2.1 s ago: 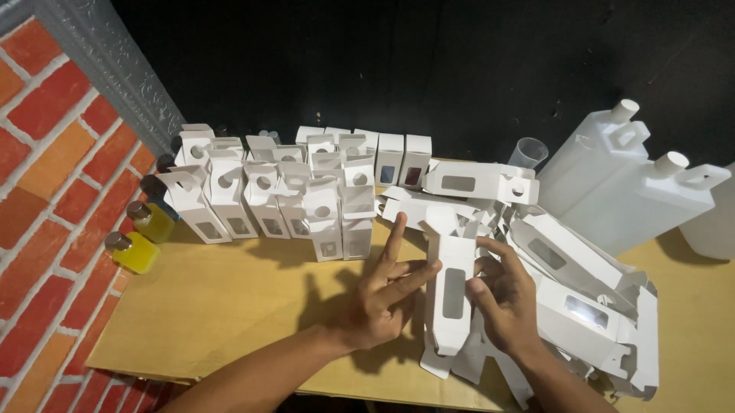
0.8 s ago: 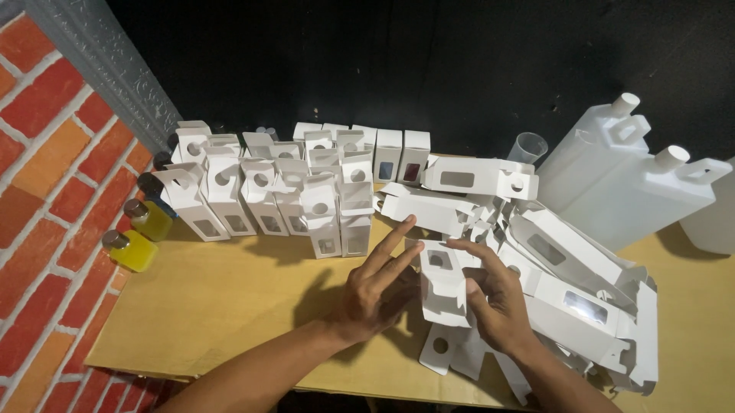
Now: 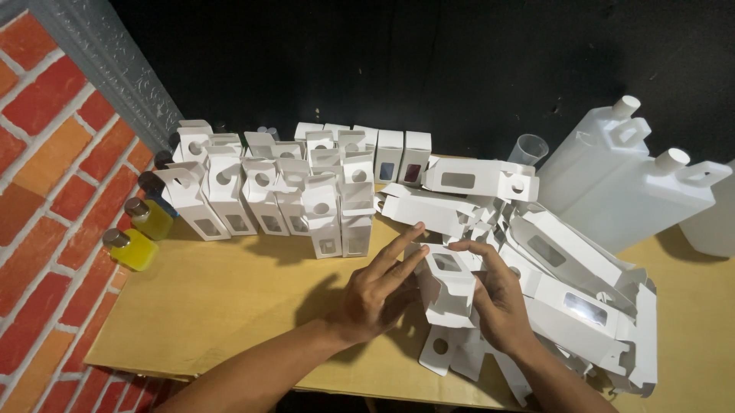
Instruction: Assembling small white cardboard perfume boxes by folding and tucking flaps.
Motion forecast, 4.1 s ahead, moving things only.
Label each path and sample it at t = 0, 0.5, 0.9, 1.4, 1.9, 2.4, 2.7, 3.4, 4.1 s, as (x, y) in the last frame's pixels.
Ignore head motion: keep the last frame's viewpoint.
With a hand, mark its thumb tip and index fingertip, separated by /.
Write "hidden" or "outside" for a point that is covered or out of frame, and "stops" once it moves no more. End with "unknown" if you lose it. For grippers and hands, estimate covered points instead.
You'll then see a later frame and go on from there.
white cardboard perfume box with window: (446, 285) (453, 287) (448, 284) (438, 273) (443, 268) (445, 283) (442, 281) (446, 286) (448, 279)
left hand: (426, 289)/(422, 247) (409, 268)/(427, 249) (424, 284)/(426, 248) (406, 286)/(420, 250) (430, 303)/(407, 249) (421, 306)/(418, 261) (431, 302)/(423, 266) (427, 297)/(432, 287) (426, 293)/(422, 267)
right hand: (472, 276)/(452, 248) (487, 278)/(451, 242) (476, 283)/(457, 237) (446, 298)/(470, 228) (445, 302)/(470, 241) (443, 293)/(489, 248) (450, 291)/(446, 248) (432, 297)/(451, 269) (445, 290)/(454, 259)

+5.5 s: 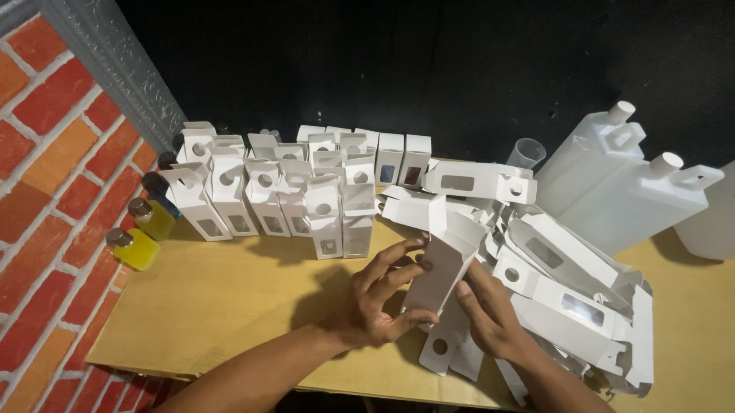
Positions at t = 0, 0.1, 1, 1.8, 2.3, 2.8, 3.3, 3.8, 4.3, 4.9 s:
white cardboard perfume box with window: (442, 266) (443, 266) (446, 264) (436, 271) (421, 267) (417, 268) (422, 262) (420, 256) (424, 293) (427, 251)
left hand: (435, 321)/(423, 267) (435, 317)/(423, 266) (408, 285)/(421, 253) (421, 294)/(414, 249) (412, 277)/(404, 252) (398, 254)/(402, 257) (397, 252)/(402, 252) (404, 259)/(396, 246) (414, 308)/(402, 268) (415, 299)/(423, 290)
right hand: (461, 285)/(433, 256) (462, 283)/(435, 252) (444, 291)/(457, 239) (443, 292)/(446, 245) (454, 381)/(428, 304) (479, 343)/(430, 336) (485, 300)/(440, 323) (490, 309)/(484, 323) (508, 298)/(473, 308) (432, 301)/(444, 243)

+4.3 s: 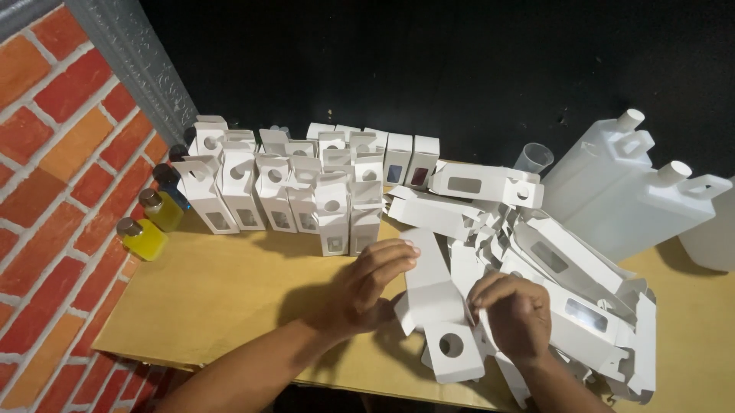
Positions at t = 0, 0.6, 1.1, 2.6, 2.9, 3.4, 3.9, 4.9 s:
white cardboard perfume box with window: (432, 291) (435, 250) (440, 284) (442, 279) (444, 284) (440, 279) (440, 282) (446, 283)
left hand: (421, 306)/(411, 266) (421, 298)/(429, 289) (431, 294)/(423, 244) (421, 280)/(433, 258) (414, 283)/(435, 249) (427, 295)/(428, 245) (427, 293)/(439, 248) (433, 302)/(424, 273)
right hand: (516, 298)/(480, 307) (439, 300)/(453, 243) (457, 284)/(492, 238) (470, 299)/(464, 255) (444, 304)/(442, 260) (440, 318)/(452, 266) (460, 293)/(437, 291) (444, 305)/(494, 287)

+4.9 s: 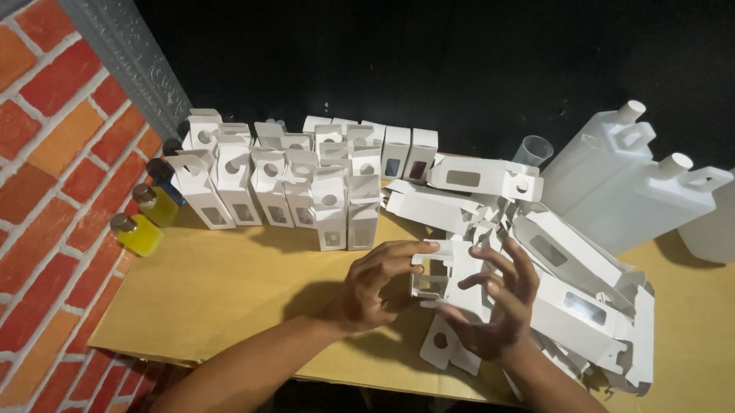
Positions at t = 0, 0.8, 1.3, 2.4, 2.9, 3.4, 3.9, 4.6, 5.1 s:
white cardboard perfume box with window: (442, 279) (439, 283) (441, 286) (440, 294) (437, 289) stops
left hand: (429, 298)/(419, 268) (410, 327)/(415, 277) (422, 317)/(413, 287) (423, 288)/(437, 293) (437, 301)/(439, 290) (427, 293)/(429, 303) (425, 288)/(429, 299) (428, 295)/(428, 302) (433, 300)/(429, 300)
right hand: (440, 301)/(490, 282) (452, 308)/(466, 292) (457, 309)/(464, 292) (457, 320)/(489, 301) (455, 311)/(464, 294) (455, 308)/(453, 298) (463, 311)/(450, 301) (463, 305)/(452, 295) (465, 319)/(453, 297)

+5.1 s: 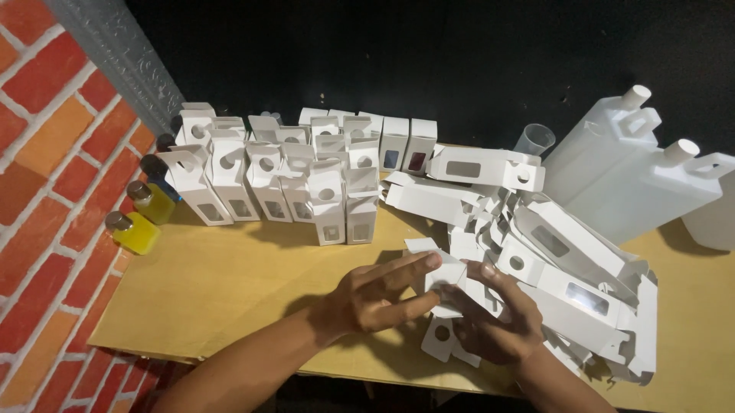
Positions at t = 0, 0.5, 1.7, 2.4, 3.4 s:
white cardboard perfume box with window: (442, 281) (441, 283) (434, 268) (440, 271) (440, 277)
left hand: (434, 294)/(430, 295) (426, 281)/(420, 293) (439, 290)/(432, 296) (432, 292)/(426, 296) (417, 282)/(416, 292)
right hand: (467, 314)/(454, 292) (454, 294)/(469, 292) (440, 301)/(460, 285) (438, 295)/(449, 305) (444, 308)/(484, 271)

